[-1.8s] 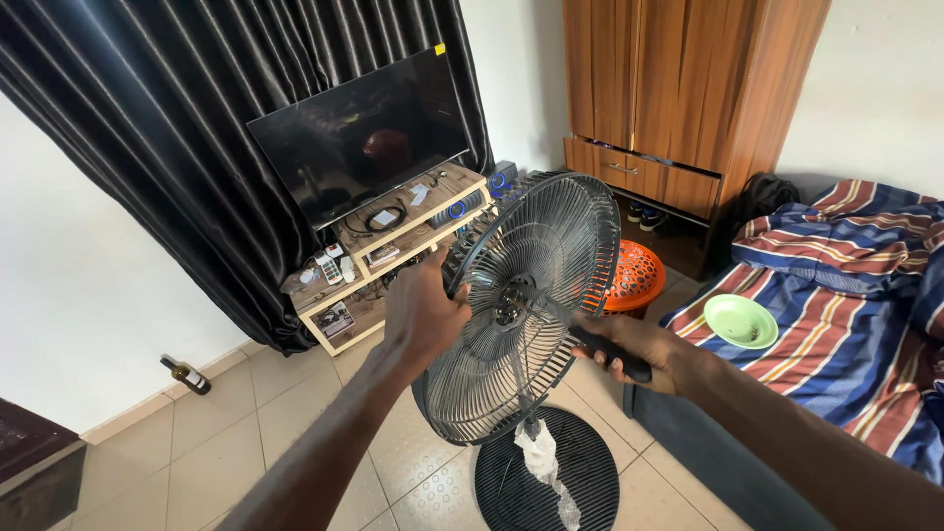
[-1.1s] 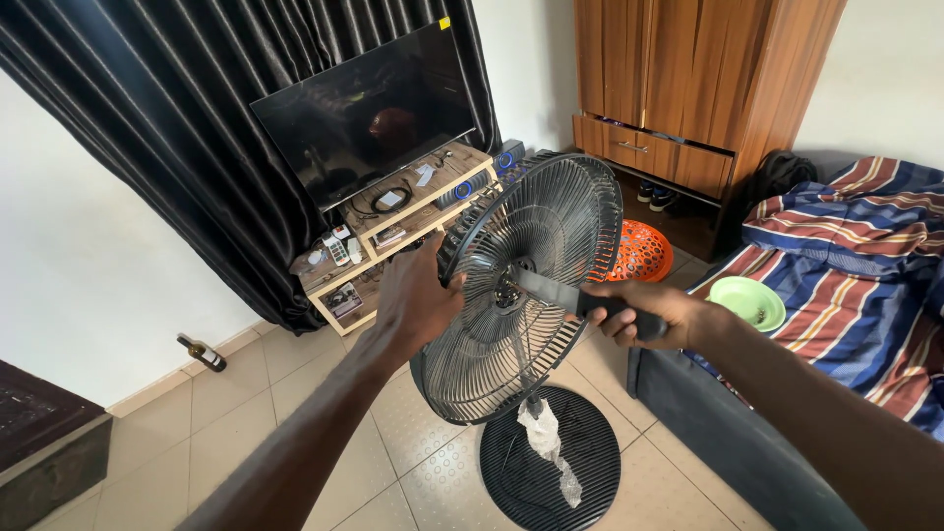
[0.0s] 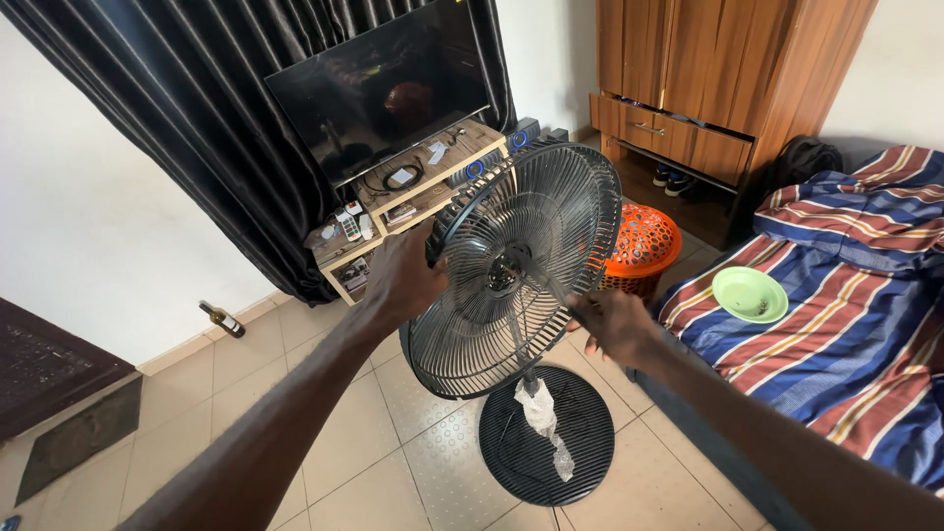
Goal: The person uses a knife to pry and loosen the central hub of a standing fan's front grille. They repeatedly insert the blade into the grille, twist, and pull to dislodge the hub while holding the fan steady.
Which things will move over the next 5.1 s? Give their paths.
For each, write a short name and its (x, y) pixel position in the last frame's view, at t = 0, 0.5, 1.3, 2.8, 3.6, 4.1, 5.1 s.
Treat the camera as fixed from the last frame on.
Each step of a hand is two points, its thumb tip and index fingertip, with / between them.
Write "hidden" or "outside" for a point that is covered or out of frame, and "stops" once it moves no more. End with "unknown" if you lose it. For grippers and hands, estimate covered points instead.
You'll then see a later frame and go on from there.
large kitchen knife with black handle: (568, 299) (567, 310) (623, 308) (662, 282) (635, 251) (649, 186) (615, 222)
black standing fan with wire grille: (507, 271) (512, 272) (509, 266) (534, 269) (534, 299) (535, 302) (528, 297)
left hand: (446, 265)/(437, 244) (442, 267)/(434, 245) (523, 325)/(514, 284) (583, 392)/(570, 368) (554, 368)/(544, 355) (506, 341)/(494, 334) (461, 374)/(426, 382)
right hand: (567, 300)/(577, 318) (565, 294)/(547, 311) (590, 329)/(608, 351) (615, 312)/(640, 309) (612, 285)/(640, 266) (635, 226)/(655, 209) (612, 254)/(621, 239)

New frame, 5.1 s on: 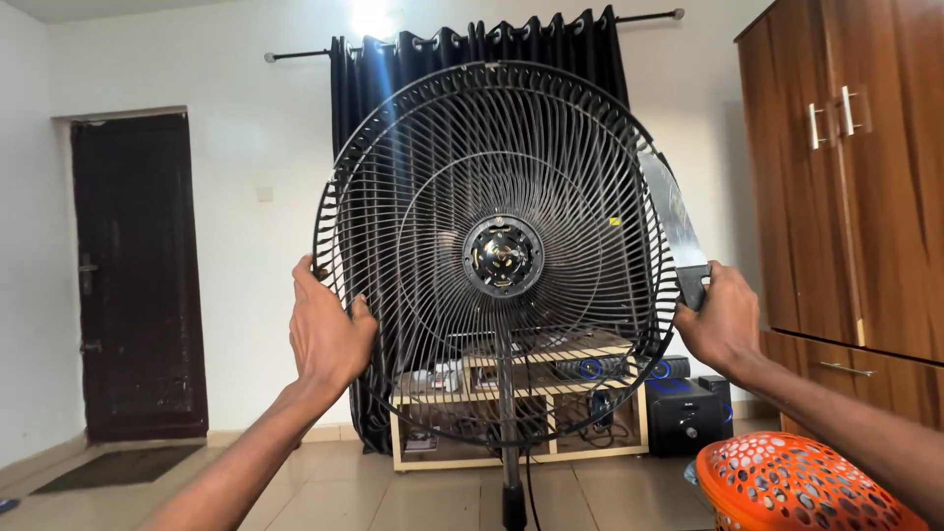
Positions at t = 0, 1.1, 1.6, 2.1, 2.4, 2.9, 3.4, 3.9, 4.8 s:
large kitchen knife with black handle: (680, 240) (675, 248) (674, 252) (663, 252) (612, 267) (549, 230) (521, 233) stops
black standing fan with wire grille: (503, 257) (502, 253) (500, 257) (498, 255) (490, 259) (492, 255) (483, 259) stops
left hand: (359, 301)/(303, 256) (377, 305)/(294, 251) (476, 378)/(475, 304) (479, 374)/(489, 302) (495, 350)/(489, 302) (471, 244)/(469, 226) (490, 240)/(479, 269) stops
right hand: (680, 303)/(698, 280) (680, 309)/(690, 281) (682, 316)/(693, 287) (672, 317)/(696, 280) (615, 315)/(656, 314) (585, 254)/(578, 221) (584, 231)/(538, 213) (581, 225)/(535, 206) (587, 222)/(541, 205)

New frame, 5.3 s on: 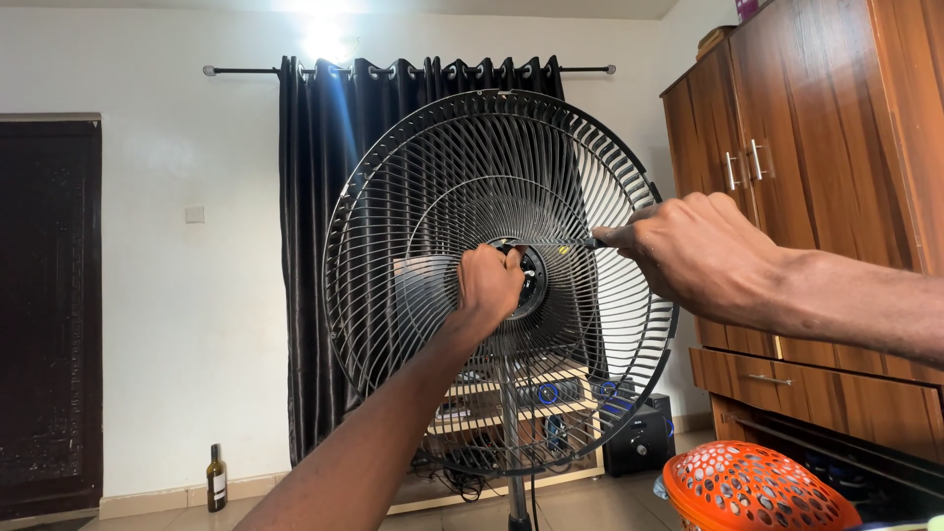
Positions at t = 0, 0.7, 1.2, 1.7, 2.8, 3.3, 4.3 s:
large kitchen knife with black handle: (580, 243) (581, 245) (581, 243) (571, 233) (565, 225) (544, 220) (544, 218)
left hand: (516, 255)/(508, 290) (518, 254)/(512, 286) (518, 257)/(512, 290) (526, 256)/(510, 293) (527, 243)/(536, 227) (490, 245)/(500, 206) (496, 279)/(505, 269)
right hand: (652, 231)/(591, 219) (652, 238)/(591, 223) (647, 236)/(591, 224) (619, 244)/(601, 229) (574, 203)/(578, 221) (571, 183)/(551, 183) (579, 208)/(592, 185)

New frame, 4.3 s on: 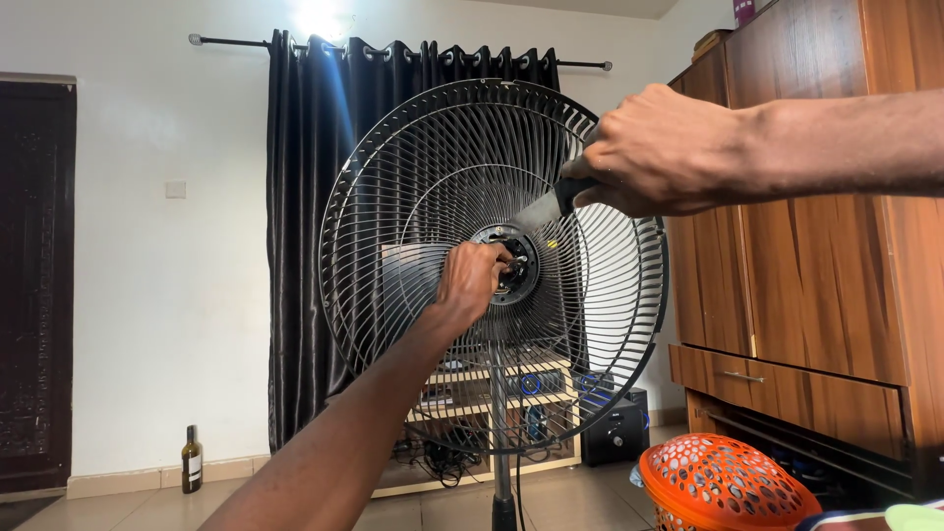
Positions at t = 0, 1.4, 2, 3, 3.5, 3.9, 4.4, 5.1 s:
large kitchen knife with black handle: (549, 205) (568, 224) (568, 224) outside outside outside outside (870, 310)
black standing fan with wire grille: (500, 264) (503, 262) (504, 261) (520, 257) stops
left hand: (493, 265)/(503, 255) (494, 262)/(509, 250) (498, 262)/(510, 253) (821, 464)/(821, 464) outside outside (926, 475)/(928, 481) (785, 408)/(789, 386)
right hand: (586, 197)/(598, 175) (614, 226)/(644, 243) (611, 226)/(645, 251) outside outside outside outside (794, 406)/(814, 407)

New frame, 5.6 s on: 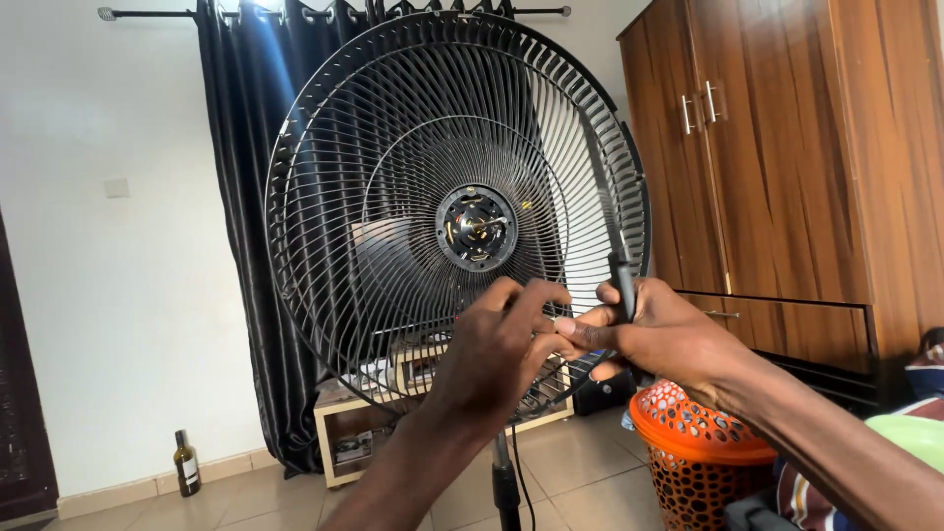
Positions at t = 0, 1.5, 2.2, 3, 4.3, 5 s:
large kitchen knife with black handle: (612, 229) (372, 392) (370, 467) (376, 466) (380, 466) (382, 459)
small metal screw: (552, 323) (489, 351) (472, 273) (479, 261) (473, 262) (470, 264)
left hand: (567, 340)/(564, 301) (508, 378)/(479, 350) (444, 454)/(452, 444) (451, 453)/(457, 446) (449, 447)/(456, 448) (458, 447)/(461, 446)
right hand: (571, 329)/(590, 328) (498, 350)/(497, 360) (478, 281)/(480, 275) (486, 263)/(487, 255) (488, 262)/(478, 263) (485, 265)/(484, 262)

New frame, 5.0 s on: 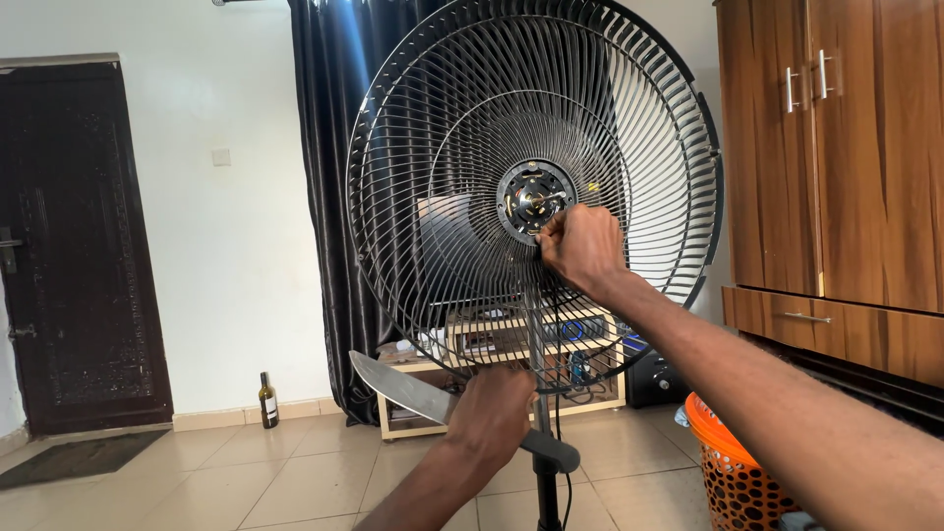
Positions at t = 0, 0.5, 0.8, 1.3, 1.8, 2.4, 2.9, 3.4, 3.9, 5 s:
large kitchen knife with black handle: (443, 407) (446, 384) (446, 382) (447, 374) (449, 264) (452, 261) (453, 267) (602, 340) (642, 265) (605, 248)
left hand: (513, 407)/(516, 406) (522, 377)/(524, 389) (520, 374)/(522, 385) (528, 360)/(529, 365) (521, 249)/(514, 245) (527, 235)/(524, 244) (525, 236)/(522, 241) (525, 235)/(527, 235) (512, 243)/(522, 236) (520, 236)/(526, 234)
right hand: (552, 238)/(551, 235) (551, 238)/(550, 247) (548, 237)/(552, 247) (541, 238)/(550, 244) (537, 234)/(546, 244) (543, 236)/(540, 246) (531, 266)/(534, 248) (653, 348)/(637, 361) (672, 295)/(680, 301) (634, 266)/(658, 257)

